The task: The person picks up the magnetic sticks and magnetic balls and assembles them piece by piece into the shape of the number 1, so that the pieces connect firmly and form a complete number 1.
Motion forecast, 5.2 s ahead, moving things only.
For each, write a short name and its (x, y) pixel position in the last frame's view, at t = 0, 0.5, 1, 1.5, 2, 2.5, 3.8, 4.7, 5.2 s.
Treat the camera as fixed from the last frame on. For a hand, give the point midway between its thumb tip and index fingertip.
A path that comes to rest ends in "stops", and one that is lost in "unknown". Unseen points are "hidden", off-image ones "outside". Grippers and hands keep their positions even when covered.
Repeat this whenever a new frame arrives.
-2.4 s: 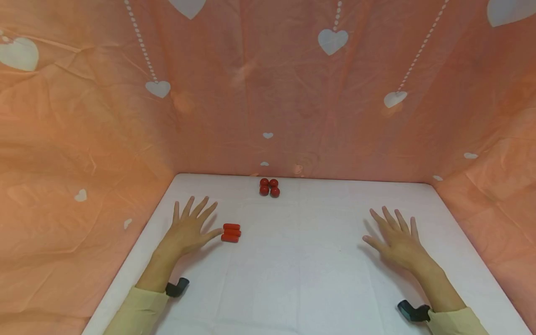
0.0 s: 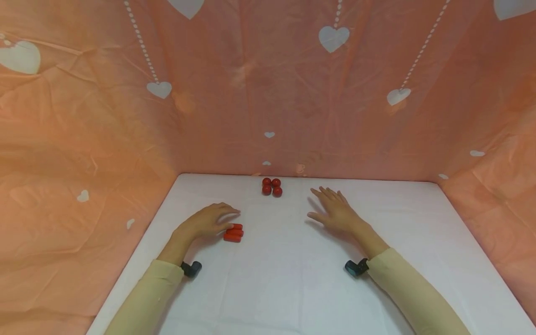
red magnetic stick: (235, 227) (235, 227) (236, 226) (240, 222) (249, 214) (255, 211) (263, 214) (276, 214) (283, 215)
red magnetic ball: (277, 192) (277, 192) (277, 192) (277, 192) (277, 192) (277, 192) (278, 194) (297, 194) (301, 200)
left hand: (233, 220) (231, 225) (232, 227) (236, 224) (244, 216) (251, 213) (261, 216) (273, 217) (280, 219)
right hand: (307, 202) (300, 199) (294, 197) (288, 196) (284, 194) (279, 193) (274, 194) (293, 195) (297, 201)

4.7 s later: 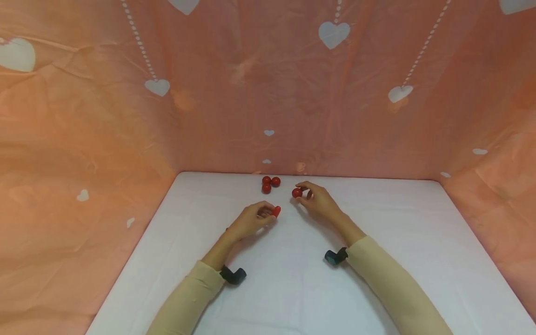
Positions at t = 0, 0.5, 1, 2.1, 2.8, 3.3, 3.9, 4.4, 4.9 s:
red magnetic stick: (276, 213) (283, 214) (290, 218) (294, 222) (294, 222) (296, 223) (299, 221) stops
red magnetic ball: (297, 193) (301, 198) (302, 203) (299, 207) (298, 209) (300, 209) stops
left hand: (273, 215) (280, 217) (287, 221) (291, 225) (291, 226) (289, 225) (272, 207) (262, 194) (263, 189)
right hand: (293, 194) (297, 199) (298, 205) (296, 208) (295, 210) (297, 211) (301, 209) stops

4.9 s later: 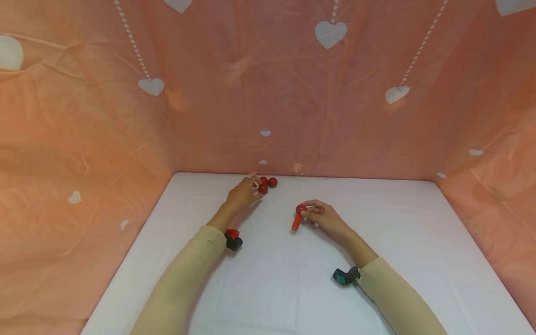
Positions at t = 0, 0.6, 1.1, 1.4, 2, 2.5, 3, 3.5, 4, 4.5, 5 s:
red magnetic ball: (263, 189) (263, 189) (263, 190) (263, 191) (270, 196) (275, 207) (280, 218) (284, 227) (286, 233) (290, 234) (292, 235)
left hand: (259, 189) (261, 190) (260, 190) (261, 191) (268, 197) (273, 208) (278, 219) (281, 230) (283, 236) (287, 237) (288, 237)

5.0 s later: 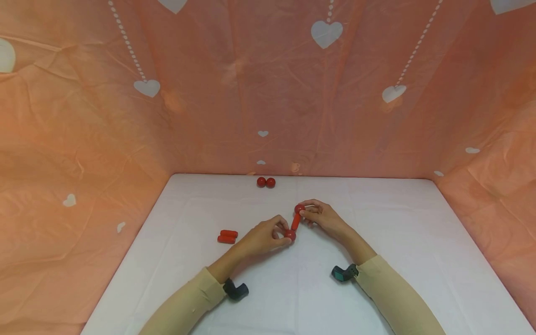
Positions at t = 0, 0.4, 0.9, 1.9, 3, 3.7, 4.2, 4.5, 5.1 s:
red magnetic stick: (296, 222) (295, 222) (294, 222) (292, 220) (288, 218) (289, 218) (289, 218) (290, 218) (293, 210)
red magnetic ball: (291, 235) (292, 235) (291, 233) (288, 230) (283, 225) (284, 225) (285, 224) (286, 224) (289, 219)
left hand: (287, 238) (287, 236) (287, 235) (283, 232) (277, 227) (278, 227) (278, 227) (278, 226) (258, 220)
right hand: (297, 210) (297, 210) (296, 210) (296, 210) (285, 222) (281, 227) (281, 228) (281, 227) (286, 222)

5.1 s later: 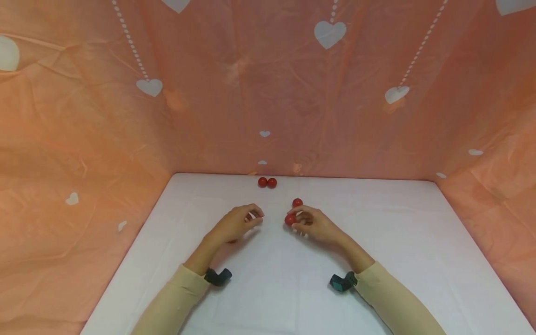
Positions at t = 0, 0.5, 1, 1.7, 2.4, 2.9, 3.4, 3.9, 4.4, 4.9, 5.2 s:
red magnetic stick: (294, 210) (298, 208) (300, 207) (302, 205) stops
red magnetic ball: (297, 203) (302, 201) (305, 199) stops
red magnetic stick: (230, 233) (230, 233) (230, 233) (232, 234) (234, 230) (242, 226) (252, 222) (263, 219) (273, 221) (282, 223) (287, 224)
left hand: (259, 220) (241, 222) (229, 230) (228, 233) (230, 232) (238, 227) (249, 223) (260, 222) (270, 223) (279, 227) (283, 227)
right hand: (287, 222) (290, 219) (292, 217) (295, 215) stops

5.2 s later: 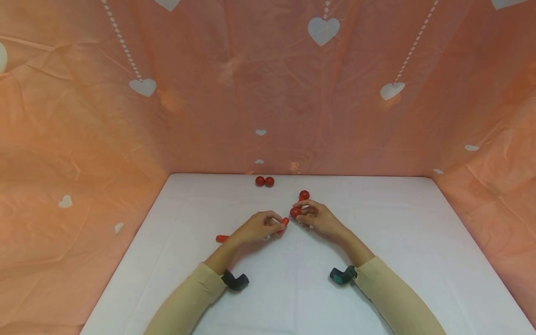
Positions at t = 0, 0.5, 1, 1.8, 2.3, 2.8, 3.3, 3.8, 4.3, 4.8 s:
left hand: (281, 226) (285, 226) (286, 225) (288, 224) (288, 224) (278, 217) (268, 205) (257, 189) (255, 182) (256, 182)

